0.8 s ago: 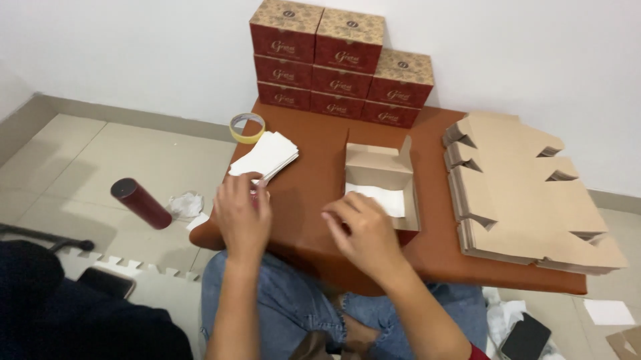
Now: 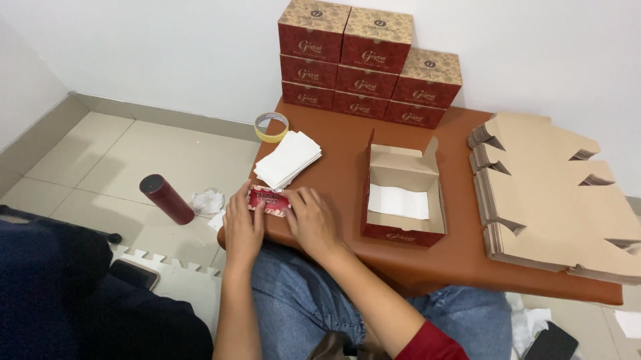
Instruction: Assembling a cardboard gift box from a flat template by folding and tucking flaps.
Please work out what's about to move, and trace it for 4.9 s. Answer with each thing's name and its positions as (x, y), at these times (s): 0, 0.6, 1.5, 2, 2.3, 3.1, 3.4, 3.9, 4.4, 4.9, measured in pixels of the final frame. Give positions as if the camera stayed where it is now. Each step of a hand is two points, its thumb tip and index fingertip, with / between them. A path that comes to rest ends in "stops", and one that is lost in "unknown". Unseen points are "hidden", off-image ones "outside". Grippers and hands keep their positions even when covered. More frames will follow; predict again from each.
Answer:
red gift box with patterned tan lid: (403, 203) (403, 203) (403, 203) (407, 205) (414, 207) (416, 216) stops
red thank-you card: (268, 201) (277, 210) (405, 223) (405, 224) (405, 224) (405, 224) (405, 224) (405, 224) hidden hidden
left hand: (263, 203)/(251, 182) (257, 201)/(252, 200) (384, 215)/(386, 199) (395, 152)/(388, 143) (385, 163)/(365, 135) (375, 194)/(372, 164) (381, 195)/(382, 176) (373, 211)/(380, 181) (371, 240)/(373, 210) (379, 232)/(380, 226)
right hand: (286, 211)/(282, 197) (293, 208)/(293, 204) (423, 210)/(421, 213) (438, 144)/(445, 130) (474, 191)/(484, 169) (463, 212)/(463, 187) (463, 214)/(461, 186) (455, 231)/(451, 200) (463, 242)/(461, 220) (447, 241)/(448, 235)

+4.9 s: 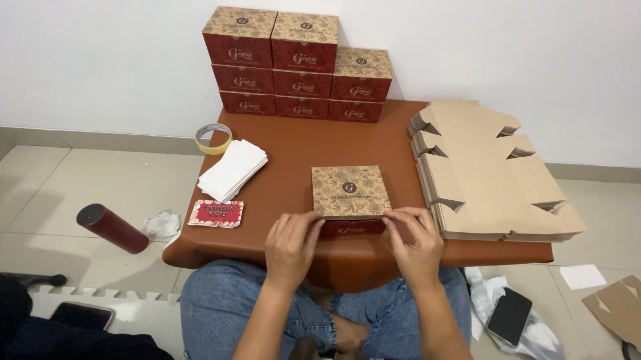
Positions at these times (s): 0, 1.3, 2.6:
red gift box with patterned tan lid: (350, 200) (377, 72) (379, 47)
left hand: (322, 221)/(322, 215) (345, 90)/(347, 76) (357, 209)/(355, 187)
right hand: (386, 220)/(385, 214) (407, 99)/(410, 82) (366, 208)/(367, 187)

